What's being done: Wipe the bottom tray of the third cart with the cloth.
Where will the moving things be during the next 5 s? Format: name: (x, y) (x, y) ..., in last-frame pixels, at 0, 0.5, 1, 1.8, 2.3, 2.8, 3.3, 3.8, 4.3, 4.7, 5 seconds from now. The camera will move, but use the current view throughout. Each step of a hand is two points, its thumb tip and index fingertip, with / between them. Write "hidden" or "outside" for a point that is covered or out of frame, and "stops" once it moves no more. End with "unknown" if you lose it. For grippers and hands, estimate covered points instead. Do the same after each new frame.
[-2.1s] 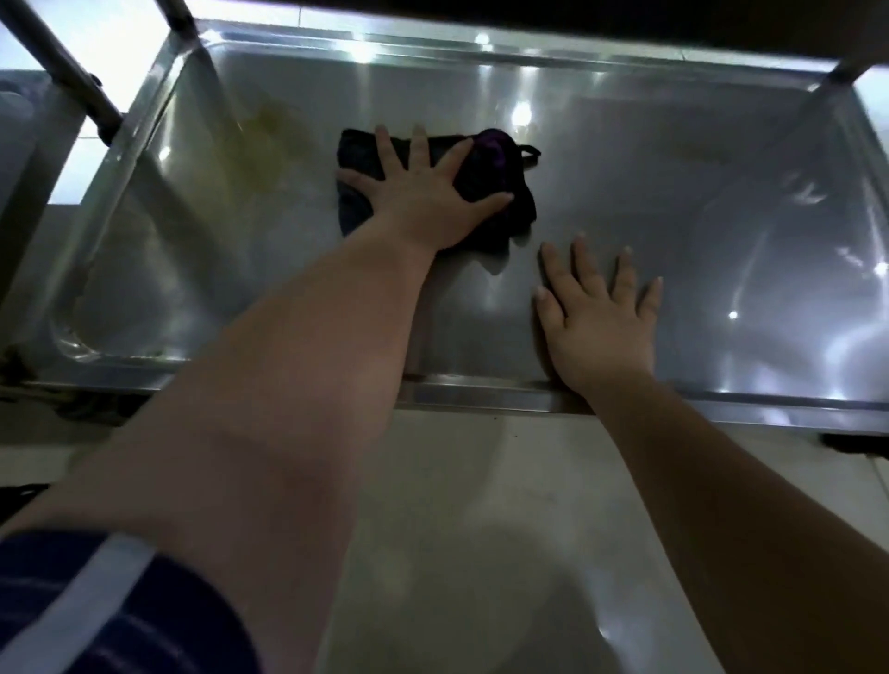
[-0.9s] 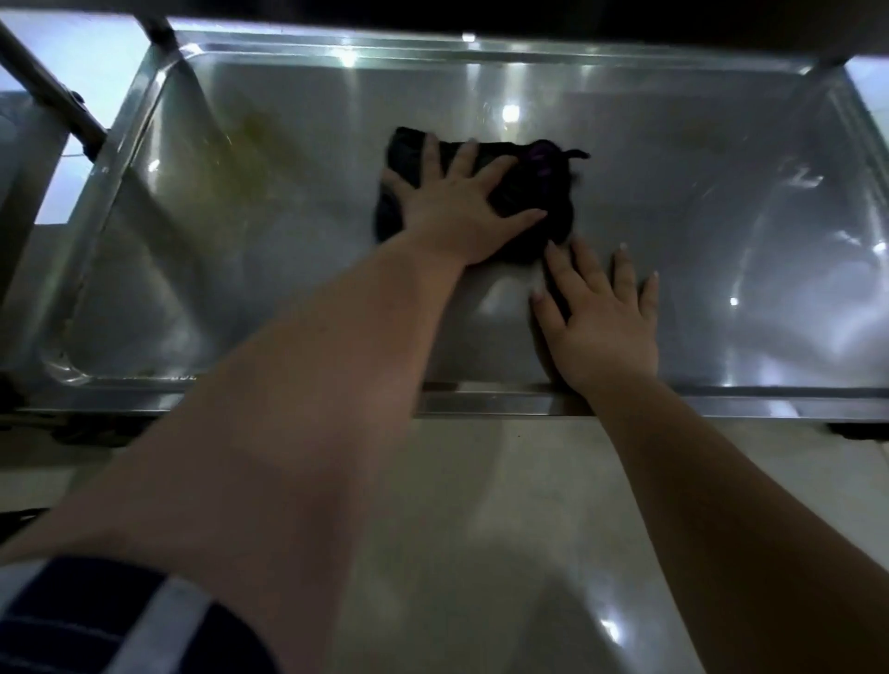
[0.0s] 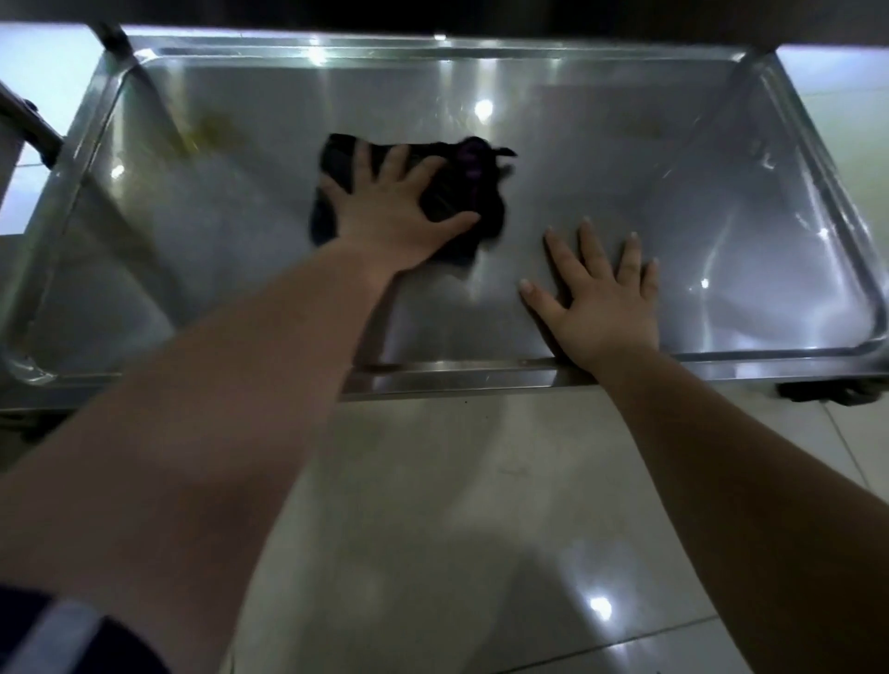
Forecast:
dark grey and purple cloth: (408, 197) (378, 279) (275, 282) (257, 321) (139, 319) (166, 233) (154, 238) (103, 321) (121, 284) (288, 194) (133, 206)
left hand: (471, 219)/(433, 162) (467, 297)/(413, 233) (372, 287)/(307, 228) (344, 351)/(294, 264) (231, 331)/(177, 246) (241, 258)/(200, 188) (232, 246)/(186, 174) (192, 350)/(150, 264) (213, 291)/(165, 214) (341, 222)/(308, 156) (211, 213)/(152, 166)
right hand: (528, 282)/(553, 228) (523, 284)/(549, 230) (520, 283)/(547, 230) (354, 273)/(361, 221) (337, 296)/(350, 239) (329, 305)/(334, 246) (322, 314)/(310, 258) (318, 311)/(309, 257) (372, 292)/(384, 234) stops

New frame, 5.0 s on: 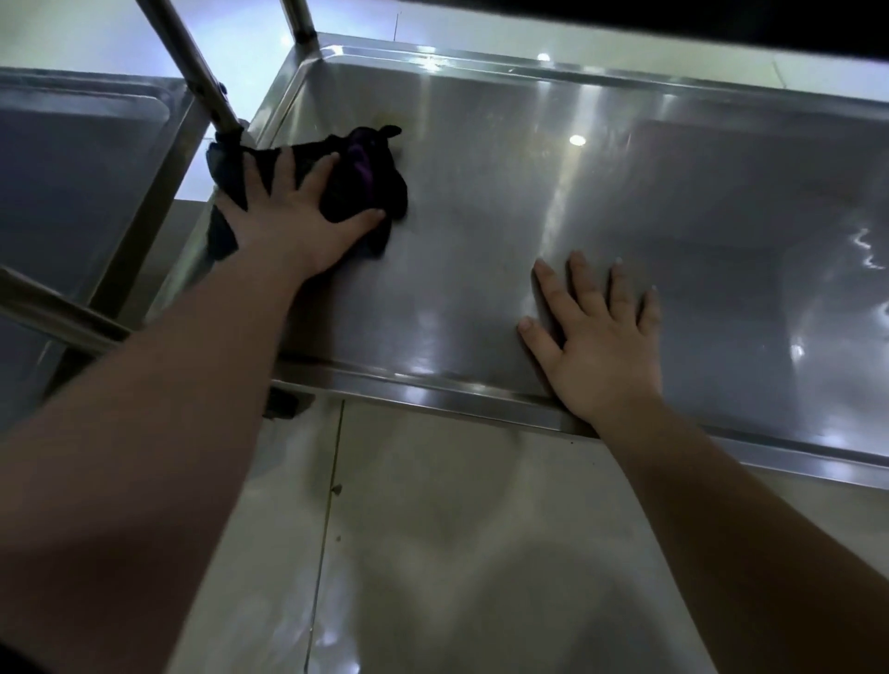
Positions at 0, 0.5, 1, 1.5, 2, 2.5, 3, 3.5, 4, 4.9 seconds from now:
dark grey and purple cloth: (308, 196) (550, 310) (604, 309) (712, 297) (762, 247) (639, 314) (664, 351) (529, 335) (326, 292) (445, 343)
left hand: (378, 214)/(327, 160) (630, 350)/(592, 260) (479, 273)/(474, 224) (504, 280)/(498, 230) (507, 277)/(488, 231) (505, 280)/(488, 234) (489, 254)/(488, 234) (606, 342)/(589, 279) (409, 290)/(357, 239) (538, 377)/(496, 292)
right hand: (526, 318)/(545, 260) (626, 268)/(636, 226) (533, 309)/(548, 252) (618, 264)/(647, 219) (694, 232)/(719, 192) (595, 322)/(601, 262) (580, 333)/(612, 277) (629, 324)/(641, 277) (604, 341)/(625, 288) (605, 342)/(619, 293)

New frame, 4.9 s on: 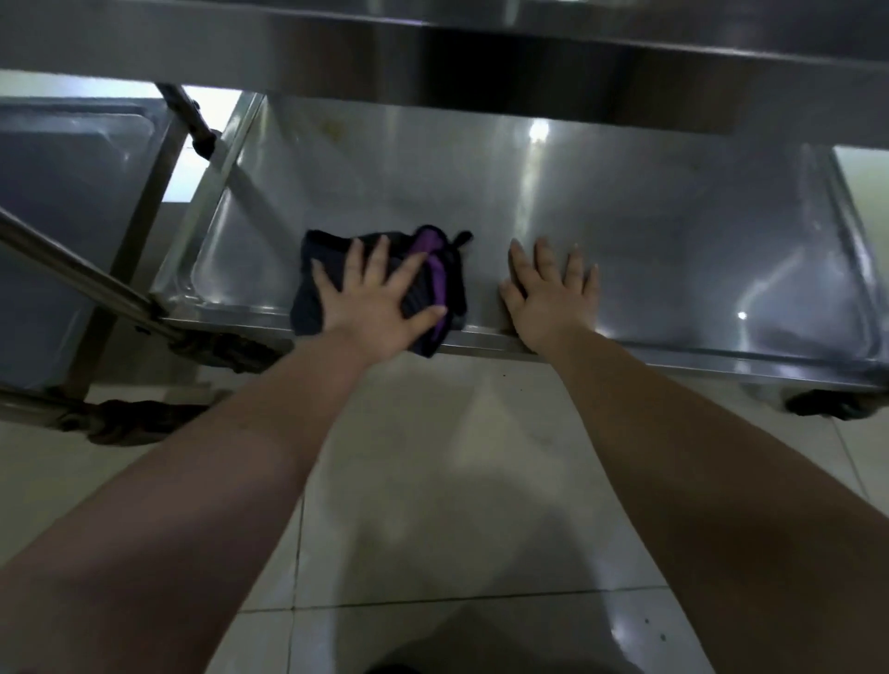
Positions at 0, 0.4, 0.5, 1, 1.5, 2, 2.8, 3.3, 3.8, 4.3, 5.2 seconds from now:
dark grey and purple cloth: (381, 288) (531, 297) (539, 298) (686, 308) (720, 308) (848, 324) (840, 285) (800, 323) (704, 330) (699, 330) (776, 361)
left hand: (448, 306)/(419, 249) (596, 322)/(570, 264) (612, 323)/(582, 266) (764, 333)/(735, 278) (672, 259)/(665, 224) (677, 279)/(673, 239) (680, 282)/(677, 241) (657, 280)/(661, 244) (681, 264)/(675, 239) (689, 311)/(683, 269) (718, 348)/(731, 326)
right hand: (504, 282)/(516, 245) (678, 289)/(675, 251) (718, 299)/(716, 262) (781, 283)/(787, 255) (678, 303)/(691, 259) (778, 309)/(797, 267) (785, 276)/(795, 237) (747, 325)/(755, 278) (692, 309)/(694, 277) (779, 290)/(782, 285) (841, 385)/(823, 359)

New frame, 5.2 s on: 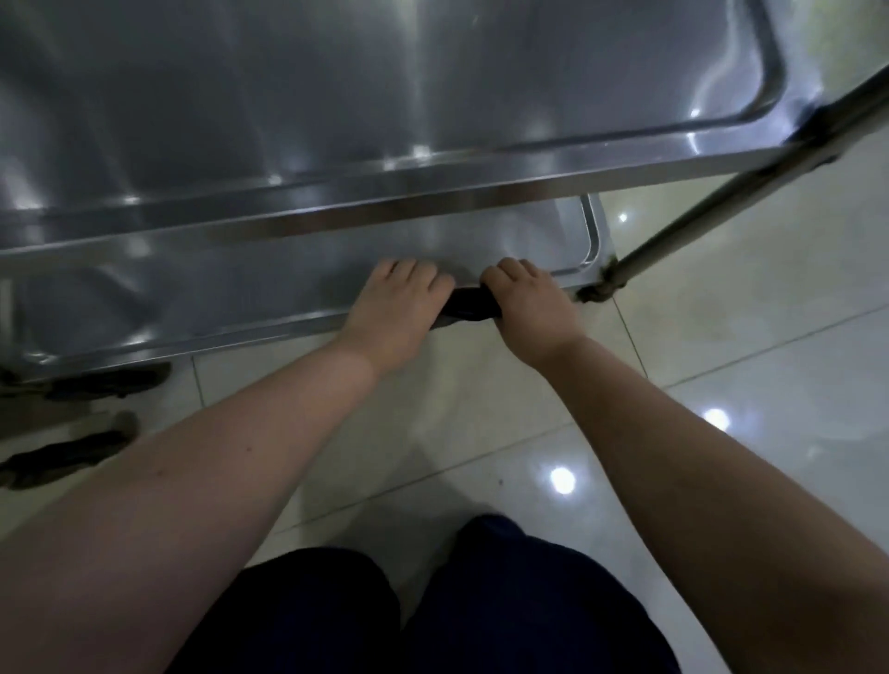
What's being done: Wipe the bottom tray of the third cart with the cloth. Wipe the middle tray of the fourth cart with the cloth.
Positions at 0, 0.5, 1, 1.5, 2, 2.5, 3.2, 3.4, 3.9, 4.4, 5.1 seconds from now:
dark grey and purple cloth: (465, 303) (473, 277) hidden hidden hidden hidden hidden hidden hidden hidden hidden
left hand: (421, 306)/(433, 286) (316, 278)/(323, 180) unknown
right hand: (508, 308)/(498, 292) (644, 308)/(602, 200) unknown

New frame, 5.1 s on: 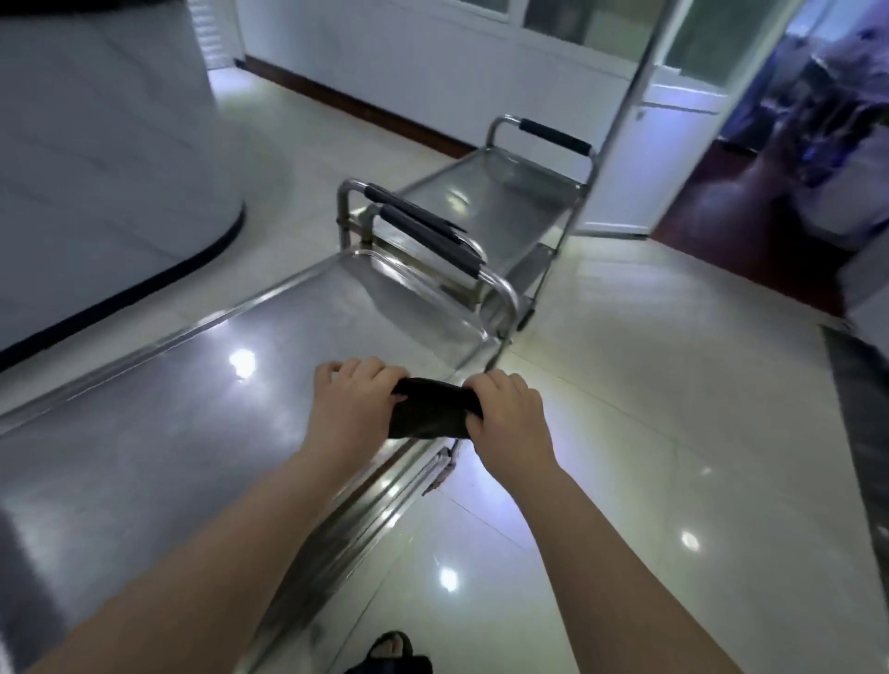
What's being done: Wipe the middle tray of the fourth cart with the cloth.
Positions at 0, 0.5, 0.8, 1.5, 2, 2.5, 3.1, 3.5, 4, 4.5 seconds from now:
dark grey and purple cloth: (432, 409) (393, 340) (422, 369) (467, 486) (483, 490) (443, 481) (413, 451) (413, 438) (421, 386) (425, 387)
left hand: (392, 387)/(398, 378) (352, 344)/(358, 332) (393, 382)/(385, 373) (442, 515)/(437, 499) (461, 510)/(454, 495) (420, 483)/(416, 476) (386, 449)/(373, 431) (383, 437)/(370, 423) (384, 417)/(372, 403) (389, 417)/(376, 402)
right hand: (474, 409)/(468, 394) (427, 326)/(415, 316) (449, 357)/(434, 346) (488, 463)/(471, 460) (502, 467)/(489, 465) (456, 457)/(446, 455) (408, 446)/(401, 426) (403, 444)/(390, 423) (412, 389)/(404, 373) (411, 397)/(401, 378)

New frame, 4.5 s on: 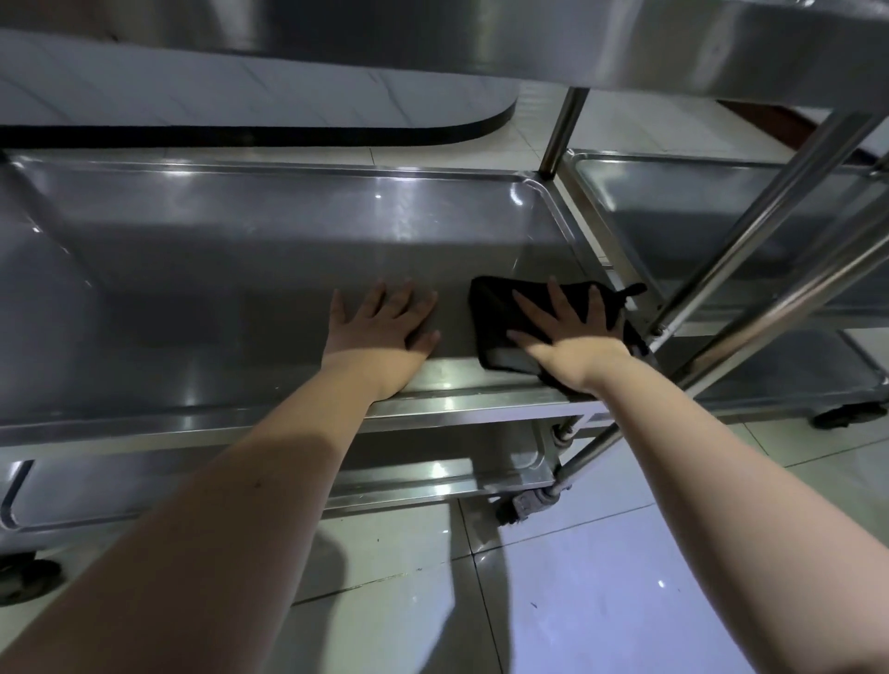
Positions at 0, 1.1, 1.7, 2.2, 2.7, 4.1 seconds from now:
dark grey and purple cloth: (553, 331) (588, 363) (520, 369) (525, 296) (578, 344) (347, 372)
left hand: (434, 328)/(433, 287) (403, 333)/(411, 297) (339, 349)/(337, 302) (342, 348)/(339, 303) (340, 348)/(339, 302) (416, 378)/(405, 328)
right hand: (508, 325)/(515, 285) (560, 372)/(558, 333) (487, 383)/(490, 338) (475, 299)/(490, 268) (545, 357)/(553, 319) (426, 357)/(432, 323)

